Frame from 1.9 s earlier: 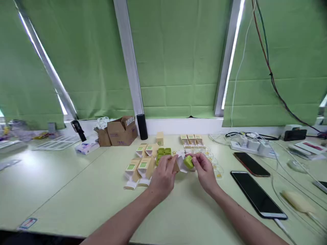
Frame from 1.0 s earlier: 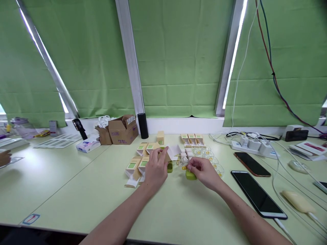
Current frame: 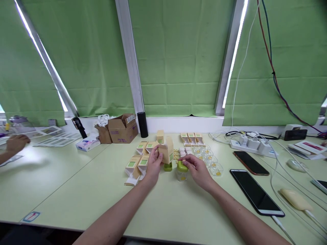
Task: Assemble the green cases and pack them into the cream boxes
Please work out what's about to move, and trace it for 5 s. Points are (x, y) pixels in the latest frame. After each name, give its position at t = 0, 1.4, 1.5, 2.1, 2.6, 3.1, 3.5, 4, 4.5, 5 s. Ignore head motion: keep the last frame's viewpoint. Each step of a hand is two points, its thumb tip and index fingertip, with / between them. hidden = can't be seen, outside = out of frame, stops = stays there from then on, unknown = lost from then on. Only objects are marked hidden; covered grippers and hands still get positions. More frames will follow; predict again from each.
cream box with green label: (165, 151) (171, 155) (172, 157) (176, 150) stops
green case top with gold ring: (182, 167) (182, 174) stops
left hand: (164, 152)/(160, 146) (167, 153)/(167, 150) (167, 153)/(168, 151) (174, 160)/(171, 150) (174, 160)/(171, 150) (173, 161)/(171, 151) (172, 163)/(170, 151) (174, 159)/(171, 150) (175, 159)/(171, 150) (171, 167)/(171, 149)
right hand: (184, 160)/(181, 162) (180, 161)/(179, 158) (177, 161)/(176, 158) (179, 152)/(179, 154) (179, 154)/(178, 153) (178, 155)/(178, 154) (179, 154)/(177, 155) (179, 154)/(178, 154) (180, 153)/(178, 154) (181, 151)/(179, 155)

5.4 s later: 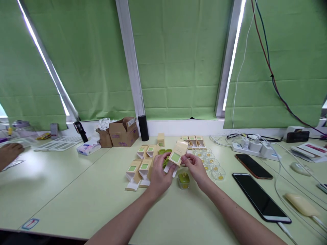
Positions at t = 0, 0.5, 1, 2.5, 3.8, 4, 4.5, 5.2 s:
cream box with green label: (178, 154) (179, 154) (177, 156) (177, 158) (167, 140) (167, 135) (174, 139) (178, 141)
left hand: (174, 164)/(171, 155) (170, 161)/(172, 154) (177, 168)/(171, 154) (172, 160)/(171, 158) (162, 145)/(162, 145) (165, 137)/(164, 138) (175, 136)/(171, 136) (179, 144)/(177, 141)
right hand: (182, 156)/(181, 158) (183, 155)/(184, 159) (182, 155)/(184, 159) (181, 158)/(179, 161) (189, 172)/(187, 169) stops

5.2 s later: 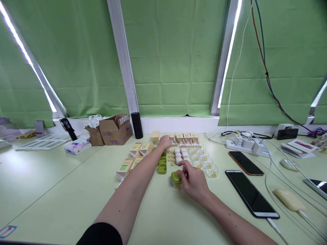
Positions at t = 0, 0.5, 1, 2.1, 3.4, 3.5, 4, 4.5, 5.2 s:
green case top with gold ring: (176, 177) (176, 177) (176, 177) (173, 166) (173, 164) (173, 164) (172, 168) (172, 168) (160, 159)
clear plastic case cover: (176, 184) (176, 184) (176, 184) (175, 172) (178, 166) (178, 166) (177, 169) (177, 169) (189, 168)
left hand: (174, 142)/(171, 139) (174, 142)/(171, 139) (171, 142)/(172, 137) (174, 170)/(172, 163) (169, 160)/(170, 159) (169, 161)/(169, 160) (169, 163)/(168, 166) (169, 165)/(168, 168) (160, 154)/(157, 158)
right hand: (181, 172)/(179, 167) (182, 172)/(179, 167) (188, 163)/(185, 161) (178, 168)/(178, 165) (176, 169)/(181, 158) (176, 170)/(181, 158) (175, 175)/(176, 161) (176, 175)/(176, 160) (189, 168)/(186, 170)

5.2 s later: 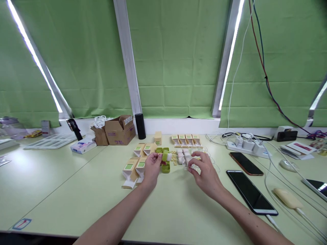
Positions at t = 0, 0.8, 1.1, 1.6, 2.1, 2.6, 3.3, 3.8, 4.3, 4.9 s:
green case top with gold ring: (165, 157) (167, 157) (167, 158) (169, 162) (174, 160) (179, 159) (175, 162) (176, 161) (174, 163) (173, 164)
clear plastic case cover: (192, 167) (206, 172) stops
white rounded insert: (170, 157) (171, 158) (172, 158) (173, 162) (179, 160) (183, 158) (179, 161) (177, 163) stops
left hand: (164, 153)/(161, 157) (166, 154)/(163, 159) (167, 155)/(164, 160) (168, 161)/(165, 163) (168, 156)/(168, 164) (166, 155)/(165, 160) (174, 160)/(173, 157) (175, 162)/(175, 158) (176, 164)/(176, 160) (174, 163)/(177, 161)
right hand: (191, 167)/(189, 168) (208, 172)/(207, 172) (201, 166)/(198, 159) (178, 166)/(169, 159) (176, 164)/(178, 158) (183, 159)/(182, 158) (177, 165)/(180, 158) (179, 167)/(177, 157) (179, 169)/(172, 159) (179, 167)/(173, 159)

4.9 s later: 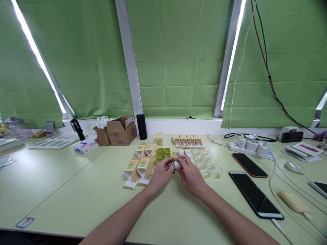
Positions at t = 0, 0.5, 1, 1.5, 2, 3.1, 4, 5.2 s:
green case top with gold ring: (174, 165) (174, 165) (173, 165) (173, 164) (174, 164) (175, 164) (169, 157) (170, 158)
white rounded insert: (177, 165) (177, 163) (178, 164) (179, 164) (179, 165) (181, 163) (188, 155) (184, 165)
left hand: (176, 163)/(178, 161) (178, 170)/(177, 158) (176, 170)/(175, 163) (175, 164)/(177, 157) (175, 166)/(177, 160) (181, 168)/(178, 160) (170, 159)/(167, 152) (171, 160)/(168, 153)
right hand: (180, 168)/(174, 160) (184, 168)/(174, 160) (177, 166)/(178, 162) (181, 167)/(176, 158) (179, 168)/(175, 160) (180, 165)/(178, 161) (191, 153)/(187, 154) (188, 168)/(182, 164)

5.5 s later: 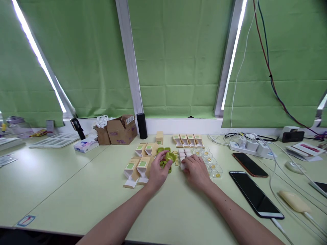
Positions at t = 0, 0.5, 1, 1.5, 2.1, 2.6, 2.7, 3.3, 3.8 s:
green case top with gold ring: (170, 157) (171, 158) (172, 158) (174, 159) (179, 162) stops
left hand: (172, 159)/(169, 152) (172, 160)/(169, 152) (173, 161)/(169, 154) (176, 163)/(171, 157) (178, 166)/(176, 163) (178, 163)/(174, 157) (178, 164)/(175, 157) (177, 164)/(177, 161) (175, 164)/(176, 164)
right hand: (187, 169)/(183, 165) (187, 168)/(183, 167) (188, 168)/(184, 162) (181, 168)/(179, 157) (181, 168)/(180, 157) (181, 168)/(181, 157) (181, 169)/(180, 158) (180, 169)/(179, 158) (178, 170)/(178, 159)

